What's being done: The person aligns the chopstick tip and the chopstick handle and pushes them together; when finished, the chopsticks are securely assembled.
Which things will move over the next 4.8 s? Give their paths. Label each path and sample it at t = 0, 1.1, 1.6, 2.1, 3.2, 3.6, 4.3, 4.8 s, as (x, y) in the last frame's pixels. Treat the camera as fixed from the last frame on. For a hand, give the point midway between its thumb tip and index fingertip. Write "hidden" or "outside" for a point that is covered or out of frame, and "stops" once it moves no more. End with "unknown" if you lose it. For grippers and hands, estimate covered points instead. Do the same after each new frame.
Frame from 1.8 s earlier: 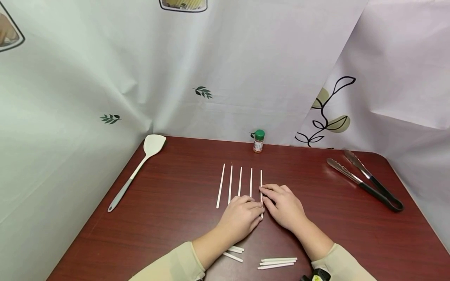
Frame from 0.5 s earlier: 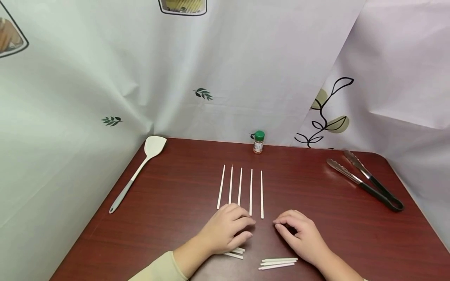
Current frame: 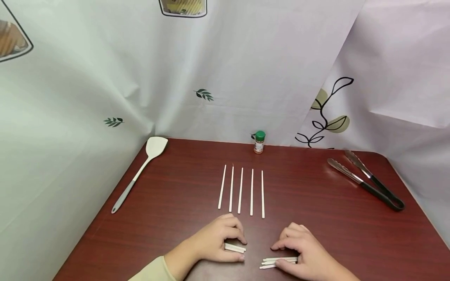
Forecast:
white chopstick tip half: (280, 259) (281, 260) (282, 262) (282, 262) (286, 247) (287, 246) (286, 248) (284, 254)
white chopstick handle half: (235, 247) (237, 245) (240, 243) (240, 244) (240, 237) (247, 243) (250, 245) (253, 249)
left hand: (243, 256) (243, 255) (245, 253) (246, 253) (248, 243) (255, 249) (257, 251) (260, 256)
right hand: (271, 261) (272, 269) (275, 271) (274, 269) (272, 251) (271, 249) (271, 255) (268, 262)

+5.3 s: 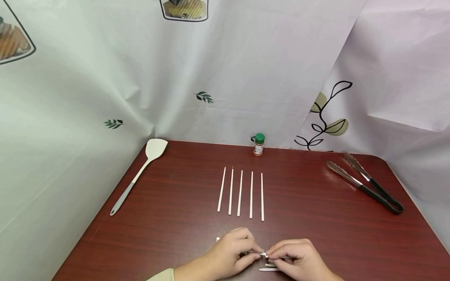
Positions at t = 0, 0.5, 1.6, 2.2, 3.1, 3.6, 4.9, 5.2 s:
white chopstick tip half: (283, 257) (283, 256) (285, 253) (285, 255) (287, 246) (288, 227) (281, 197) (279, 197)
white chopstick handle half: (254, 252) (255, 253) (257, 250) (258, 252) (259, 247) (265, 238) (277, 224) (278, 223)
left hand: (260, 260) (260, 260) (261, 257) (261, 259) (259, 252) (262, 251) (278, 240) (279, 238)
right hand: (268, 265) (269, 265) (270, 260) (269, 263) (274, 254) (287, 226) (276, 188) (275, 187)

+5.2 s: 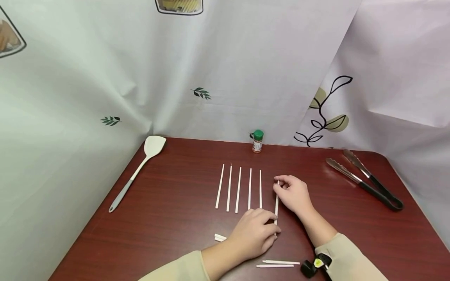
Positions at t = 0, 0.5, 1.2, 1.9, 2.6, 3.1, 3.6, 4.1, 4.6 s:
white chopstick tip half: (277, 194) (274, 196) (270, 187) (270, 184) stops
white chopstick handle half: (276, 221) (273, 219) (272, 212) (271, 208) (271, 208) (271, 204) (271, 208) stops
left hand: (276, 236) (274, 234) (271, 224) (271, 218) (271, 215) (273, 220) (271, 230) (254, 226) (232, 234)
right hand: (274, 184) (270, 189) (268, 189) (270, 188) (270, 189) (271, 188) (274, 193) (280, 209) (277, 234)

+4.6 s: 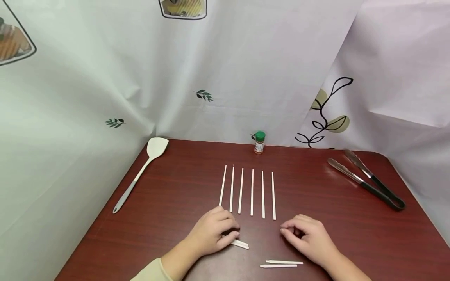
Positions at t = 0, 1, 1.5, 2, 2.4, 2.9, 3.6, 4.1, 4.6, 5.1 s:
white chopstick tip half: (285, 262) (283, 263) (284, 264) (284, 253) (284, 249) (286, 247) (287, 250) stops
white chopstick handle half: (239, 243) (238, 241) (238, 242) (240, 243) (242, 249) (252, 241) (260, 248) stops
left hand: (235, 234) (239, 246) (238, 247) (239, 248) (243, 254) (252, 247) (259, 253) (260, 254) stops
right hand: (280, 234) (270, 270) (273, 273) (272, 263) (270, 255) (272, 251) (271, 256) (272, 257) (272, 261) (272, 257)

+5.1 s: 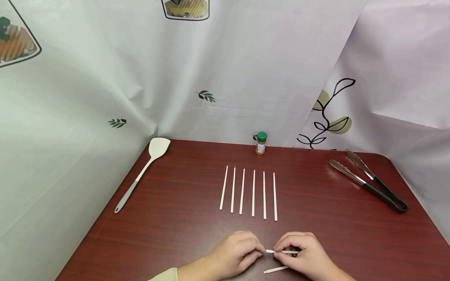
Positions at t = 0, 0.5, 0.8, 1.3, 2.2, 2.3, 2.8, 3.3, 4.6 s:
white chopstick tip half: (289, 252) (289, 252) (289, 253) (289, 254) (292, 242) (294, 240) (295, 221) (297, 204) (288, 192)
white chopstick handle half: (264, 251) (263, 250) (263, 251) (263, 251) (265, 242) (266, 241) (275, 236) (280, 232) (289, 217)
left hand: (261, 257) (261, 257) (261, 259) (262, 259) (262, 246) (262, 245) (266, 254) (279, 244) (290, 228)
right hand: (274, 258) (273, 259) (273, 261) (273, 262) (280, 249) (282, 246) (289, 225) (295, 201) (287, 186)

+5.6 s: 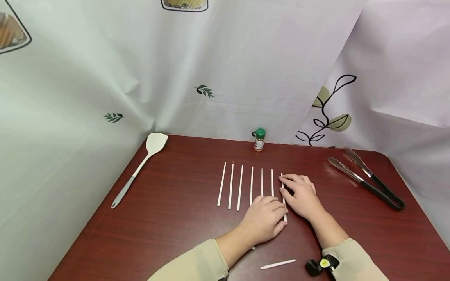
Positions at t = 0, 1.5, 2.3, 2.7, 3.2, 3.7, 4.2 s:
white chopstick tip half: (278, 264) (278, 264) (278, 264) (278, 264) (278, 264) (277, 264) (278, 248)
white chopstick handle half: (253, 248) (253, 248) (253, 248) (253, 248) (253, 248) (245, 244) (246, 239)
left hand: (286, 219) (290, 219) (268, 233) (250, 239) (246, 248) (243, 248) (244, 242)
right hand: (279, 185) (279, 185) (282, 195) (281, 209) (273, 247) (265, 268) (268, 255)

